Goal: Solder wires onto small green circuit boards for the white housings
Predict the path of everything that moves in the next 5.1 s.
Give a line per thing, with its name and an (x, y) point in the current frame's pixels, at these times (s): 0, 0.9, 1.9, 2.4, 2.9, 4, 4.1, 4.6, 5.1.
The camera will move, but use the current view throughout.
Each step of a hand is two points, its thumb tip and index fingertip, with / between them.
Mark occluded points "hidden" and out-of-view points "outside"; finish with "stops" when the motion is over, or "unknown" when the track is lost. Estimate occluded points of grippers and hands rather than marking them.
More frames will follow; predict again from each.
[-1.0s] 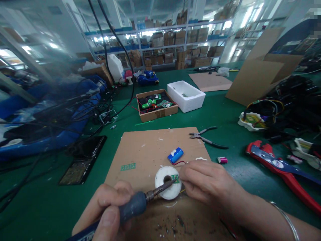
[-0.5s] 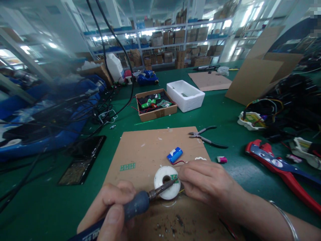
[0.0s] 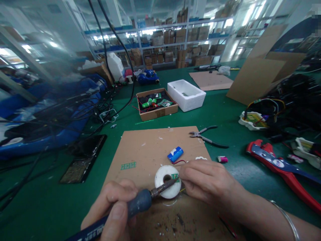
blue-handled soldering iron: (136, 204) (135, 184) (160, 185) (161, 184) hidden (137, 209) (138, 209) (130, 202) (160, 185)
left hand: (122, 200)/(131, 202) (130, 204)/(132, 181) (171, 202)/(172, 185) (171, 204)/(172, 185) unknown

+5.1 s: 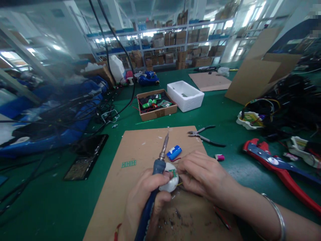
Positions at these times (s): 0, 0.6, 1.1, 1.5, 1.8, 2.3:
thin yellow and red wires: (181, 183) (179, 181) (181, 178) (182, 177) stops
left hand: (167, 197)/(168, 181) (167, 195)/(169, 181) (168, 198)/(168, 181) (169, 197)/(170, 182) (170, 199)/(171, 183) (170, 203)/(170, 181)
right hand: (180, 171)/(179, 177) (184, 184)/(182, 187) (184, 173)/(182, 181) (183, 174)/(182, 178) (183, 176)/(182, 179) (180, 173)/(182, 179)

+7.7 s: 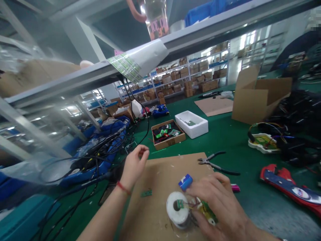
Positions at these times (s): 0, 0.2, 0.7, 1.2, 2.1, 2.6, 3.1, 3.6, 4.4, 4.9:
small green circuit board: (180, 204) (180, 204) (180, 204) (180, 204) (180, 204) (180, 204) (180, 204) (180, 204) (182, 196) (187, 196)
black heat-shrink sleeve: hidden hidden hidden (156, 133) (162, 138) (194, 175) (192, 181) (170, 186) (172, 202) (176, 197)
left hand: (150, 151)/(148, 150) (160, 137)/(158, 134) (158, 138)/(157, 134) (158, 135)/(156, 133) (161, 139)/(158, 136) (189, 183)/(186, 168) (190, 191)/(189, 178) (170, 196)/(174, 187) (170, 207)/(173, 203) (175, 202)/(177, 197)
right hand: (195, 202)/(188, 196) (194, 200)/(187, 194) (193, 193)/(188, 192) (197, 187)/(192, 190) (196, 183)/(195, 164) (197, 191)/(194, 168) (194, 190)/(193, 176) (190, 210)/(187, 188) (189, 197)/(190, 199) (190, 197)/(190, 199)

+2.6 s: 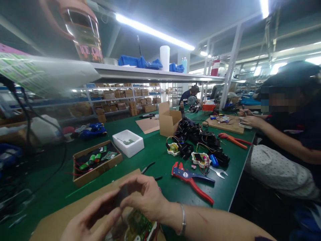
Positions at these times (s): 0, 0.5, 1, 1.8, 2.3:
small green circuit board: outside outside outside (105, 233) (111, 229)
black heat-shrink sleeve: (120, 196) (116, 205) (85, 230) outside (96, 240)
thin yellow and red wires: (114, 237) (114, 237) (114, 237) (118, 229) (122, 228)
left hand: (115, 210)/(115, 194) (114, 218)/(114, 204) outside/(92, 227) outside outside/(98, 239)
right hand: (116, 211)/(118, 188) (114, 213)/(117, 198) outside/(111, 217) (114, 228)/(115, 230) (115, 228)/(116, 230)

